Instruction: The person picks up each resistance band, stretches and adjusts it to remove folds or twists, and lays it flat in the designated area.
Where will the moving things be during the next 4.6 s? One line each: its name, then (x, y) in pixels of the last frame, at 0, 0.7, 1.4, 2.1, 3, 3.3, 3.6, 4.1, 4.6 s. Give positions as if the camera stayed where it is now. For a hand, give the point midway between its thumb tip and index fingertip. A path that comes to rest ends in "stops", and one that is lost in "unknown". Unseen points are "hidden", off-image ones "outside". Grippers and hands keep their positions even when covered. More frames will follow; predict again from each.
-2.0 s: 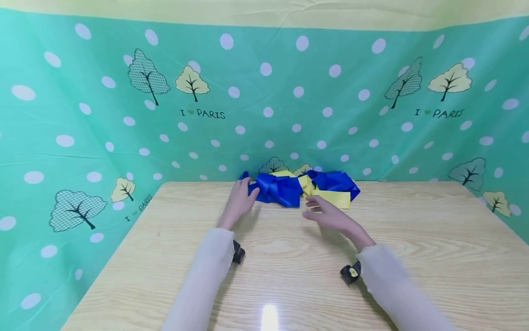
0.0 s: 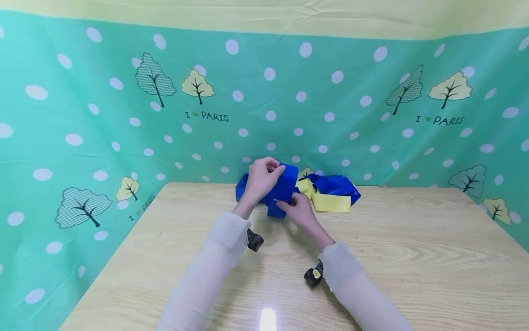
blue resistance band: (283, 186) (279, 196) (276, 201) (277, 208) (284, 194) (288, 195) (285, 205) (288, 219) (293, 232)
left hand: (280, 167) (271, 207) (260, 231) (264, 221) (275, 191) (277, 193) (277, 219) (278, 256) (280, 281)
right hand: (277, 199) (284, 192) (290, 191) (282, 235) (280, 197) (282, 190) (287, 186) (292, 191) (299, 193)

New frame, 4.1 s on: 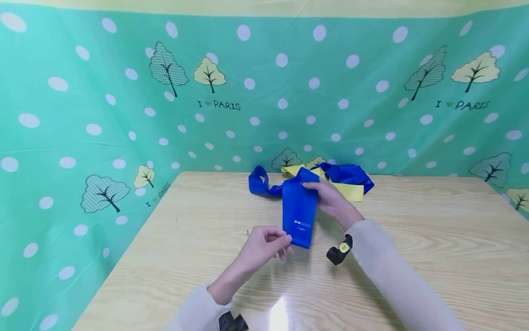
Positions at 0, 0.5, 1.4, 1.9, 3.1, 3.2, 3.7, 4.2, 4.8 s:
blue resistance band: (299, 208) (304, 221) (296, 224) (279, 235) (259, 258) (259, 255) stops
left hand: (289, 244) (291, 267) (275, 283) (259, 298) (236, 321) (238, 318) (238, 319) (240, 317) (237, 322)
right hand: (303, 181) (310, 182) (315, 168) (291, 178) (274, 207) (272, 204) stops

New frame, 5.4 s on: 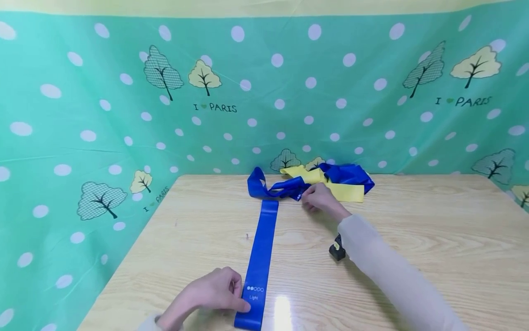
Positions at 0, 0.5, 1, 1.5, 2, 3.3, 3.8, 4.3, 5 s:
blue resistance band: (268, 191) (268, 191) (271, 190) (273, 191) (277, 182) (283, 189) (283, 190) (283, 192) (277, 194)
left hand: (240, 309) (256, 272) (272, 244) (275, 227) (280, 204) (279, 185) (272, 184) (270, 185) (289, 211)
right hand: (301, 200) (309, 193) (309, 190) (296, 193) (291, 173) (286, 180) (289, 194) (294, 204) (299, 198)

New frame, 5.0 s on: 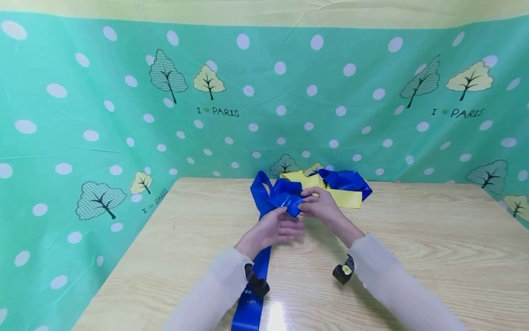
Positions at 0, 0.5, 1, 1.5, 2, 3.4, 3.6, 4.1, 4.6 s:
blue resistance band: (278, 198) (280, 198) (286, 204) (286, 213) (287, 223) (291, 255) (295, 259) (302, 254) (294, 253)
left hand: (289, 215) (274, 203) (279, 199) (274, 197) (278, 193) (277, 198) (285, 200) (287, 198) (285, 202)
right hand: (298, 202) (305, 214) (307, 226) (302, 240) (304, 255) (312, 311) (315, 318) (320, 313) (299, 310)

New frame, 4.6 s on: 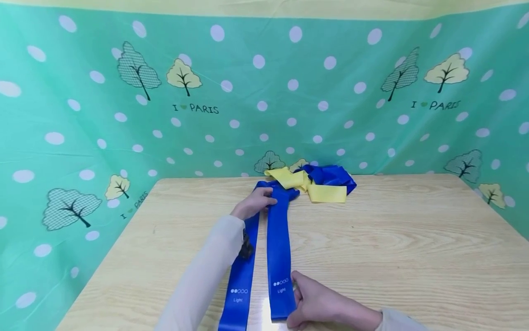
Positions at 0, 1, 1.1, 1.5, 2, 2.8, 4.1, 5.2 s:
blue resistance band: (279, 253) (274, 262) (274, 262) (273, 264) (273, 264) (274, 260) (273, 256) (274, 264)
left hand: (269, 200) (267, 204) (266, 204) (264, 202) (249, 192) (253, 190) (258, 185) (261, 177)
right hand: (284, 312) (281, 321) (280, 319) (283, 312) (286, 272) (285, 202) (270, 305) outside

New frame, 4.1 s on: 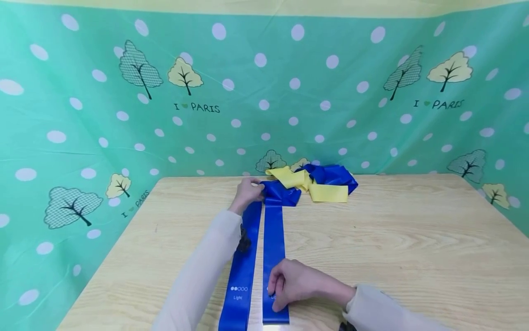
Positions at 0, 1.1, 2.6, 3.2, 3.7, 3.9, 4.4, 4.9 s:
blue resistance band: (274, 256) (275, 263) stops
blue resistance band: (280, 194) (283, 193) (282, 183) (283, 182) (286, 180) (292, 177) (293, 164) (301, 154)
left hand: (259, 184) (262, 177) (277, 164) (280, 152) (285, 147) (283, 145) (285, 147) (293, 165)
right hand: (271, 305) outside (285, 186) (291, 164) (288, 157) (292, 152) (304, 139) (315, 120)

